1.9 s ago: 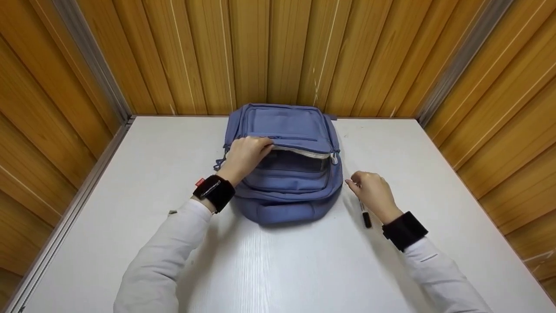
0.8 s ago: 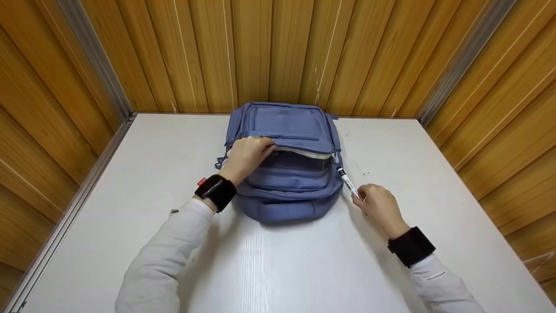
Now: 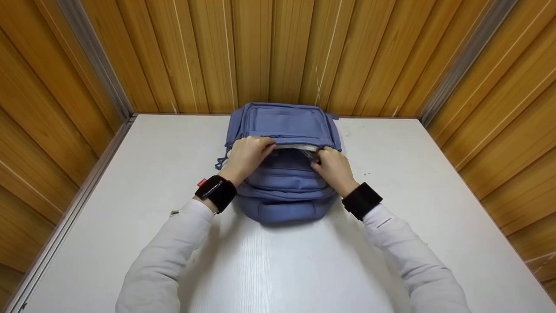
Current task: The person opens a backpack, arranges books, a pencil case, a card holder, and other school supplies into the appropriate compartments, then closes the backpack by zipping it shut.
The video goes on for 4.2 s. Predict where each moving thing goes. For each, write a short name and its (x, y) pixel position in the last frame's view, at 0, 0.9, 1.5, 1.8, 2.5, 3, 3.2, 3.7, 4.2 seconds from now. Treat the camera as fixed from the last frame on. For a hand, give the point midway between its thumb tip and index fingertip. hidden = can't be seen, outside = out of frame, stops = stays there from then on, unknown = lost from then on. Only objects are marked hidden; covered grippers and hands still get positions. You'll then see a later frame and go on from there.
left hand: (279, 147) (279, 148) (276, 159) (276, 165) (275, 168) stops
right hand: (322, 167) (319, 158) (340, 156) (338, 145) (338, 149) (340, 162) (340, 170) (335, 179) (328, 182)

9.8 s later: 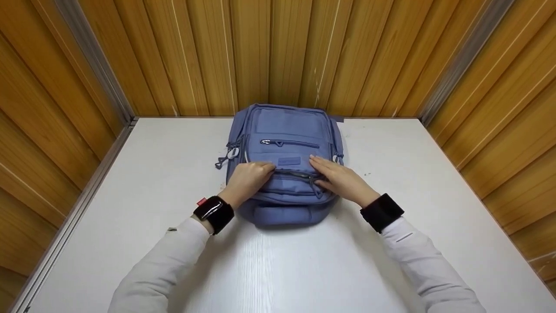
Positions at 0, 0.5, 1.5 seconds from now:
left hand: (278, 173) (310, 186) (308, 184)

